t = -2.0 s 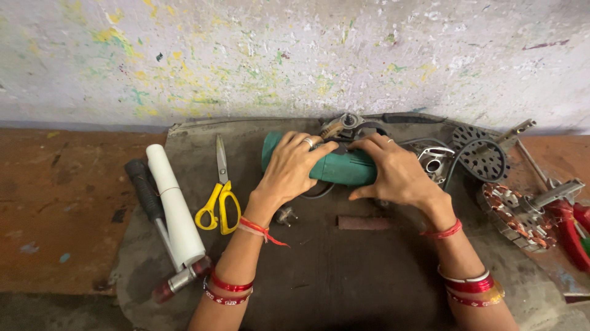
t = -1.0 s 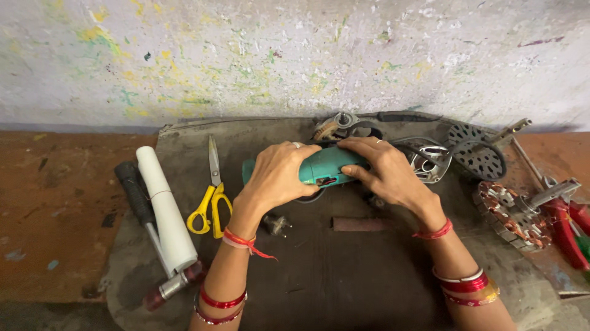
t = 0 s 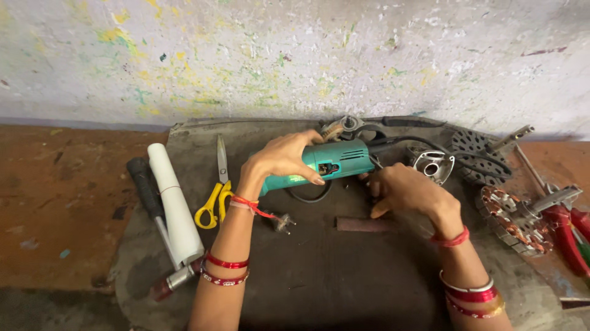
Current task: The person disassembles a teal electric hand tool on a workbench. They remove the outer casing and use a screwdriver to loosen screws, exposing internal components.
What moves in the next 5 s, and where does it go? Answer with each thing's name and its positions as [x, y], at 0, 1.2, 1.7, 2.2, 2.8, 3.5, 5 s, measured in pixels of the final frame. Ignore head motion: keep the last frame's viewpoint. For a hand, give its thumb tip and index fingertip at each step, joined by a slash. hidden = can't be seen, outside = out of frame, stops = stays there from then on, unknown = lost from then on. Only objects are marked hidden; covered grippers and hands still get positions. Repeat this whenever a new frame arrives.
right hand: [376, 213]/[373, 192] [339, 169]/[341, 164] [337, 171]/[339, 163] [333, 171]/[337, 164] [343, 169]/[359, 136] [337, 172]/[356, 140] [341, 173]/[334, 155]

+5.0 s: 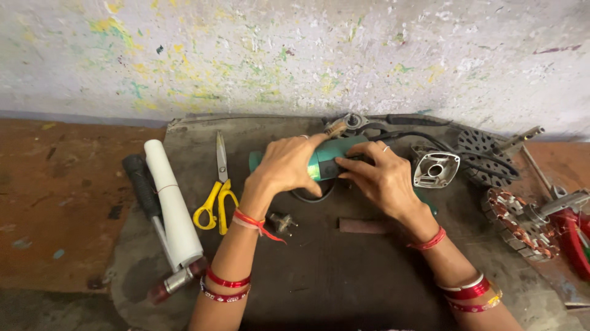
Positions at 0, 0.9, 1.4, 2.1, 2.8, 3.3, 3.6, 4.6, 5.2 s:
small dark plastic cover: [328, 169] [327, 166] [327, 170] [374, 132] [343, 159] [325, 167] [327, 168] [330, 167] [327, 161]
left hand: [316, 193]/[323, 139] [335, 180]/[321, 144] [318, 188]/[322, 147] [317, 184]/[322, 145] [321, 188]/[320, 144] [331, 187]/[319, 144] [330, 183]/[322, 145] [326, 181]/[322, 143] [326, 174]/[318, 145]
right hand: [345, 175]/[339, 157] [345, 170]/[348, 142] [343, 178]/[339, 160] [382, 145]/[391, 127] [354, 169]/[358, 150] [343, 176]/[340, 159] [344, 172]/[345, 152] [372, 147]/[370, 134] [351, 193]/[349, 186]

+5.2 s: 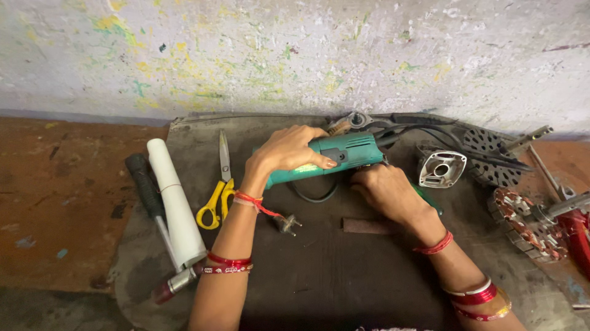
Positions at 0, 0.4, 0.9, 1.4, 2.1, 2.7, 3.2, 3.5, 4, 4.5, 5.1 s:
right hand: [357, 189]/[354, 182] [351, 169]/[348, 160] [347, 165]/[349, 161] [347, 162]/[356, 156] [347, 158]/[354, 151] [351, 161]/[348, 154] [350, 154]/[348, 146] [353, 153]/[344, 144] [345, 155]/[345, 147] [342, 153]/[349, 144] [345, 156]/[352, 144]

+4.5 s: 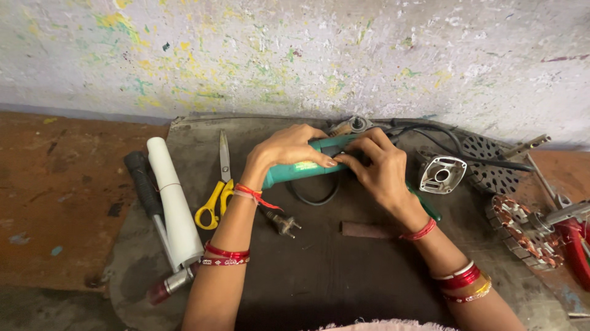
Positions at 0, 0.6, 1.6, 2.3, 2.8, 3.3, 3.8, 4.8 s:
green-handled screwdriver: [424, 206] [424, 206] [424, 206] [424, 206] [424, 206] [412, 192] [406, 185] [416, 162]
right hand: [340, 157]/[348, 148] [343, 160]/[351, 148] [346, 157]/[346, 148] [343, 160]/[347, 150] [340, 156]/[348, 151] [354, 157]/[353, 152] [414, 204]/[421, 185] [441, 179]/[458, 160]

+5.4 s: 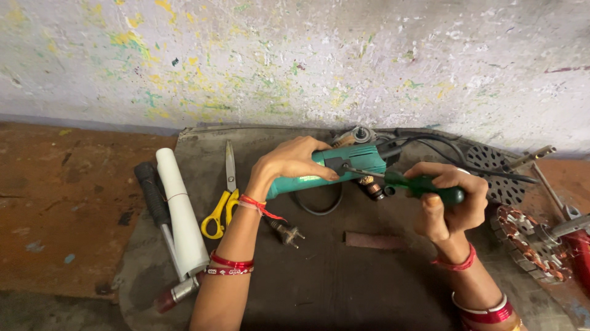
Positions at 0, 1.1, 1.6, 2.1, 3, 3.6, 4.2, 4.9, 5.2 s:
green-handled screwdriver: [406, 182] [389, 185] [380, 193] [379, 193] [381, 194] [362, 157] [421, 153] stops
right hand: [430, 196]/[445, 178] [393, 190]/[414, 188] [406, 211]/[407, 200] [389, 213]/[397, 203] [420, 205]/[420, 189] [372, 165]/[387, 151] [476, 129]/[479, 128] stops

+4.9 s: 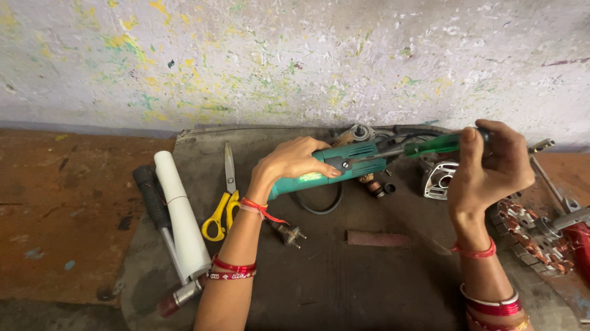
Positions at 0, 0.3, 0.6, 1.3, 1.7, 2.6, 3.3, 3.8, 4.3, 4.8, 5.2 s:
green-handled screwdriver: [419, 149] [419, 153] [419, 153] [396, 169] [417, 166] [415, 167] [382, 137] [392, 133] [387, 137] [387, 147] [387, 151]
right hand: [474, 129]/[479, 127] [474, 125]/[478, 127] [468, 134]/[479, 132] [413, 147]/[427, 147] [469, 145]/[489, 154] [463, 145]/[486, 153] [409, 129]/[402, 96] [409, 122]/[412, 91] [406, 130]/[406, 99] [409, 148]/[410, 117] [407, 158]/[410, 129]

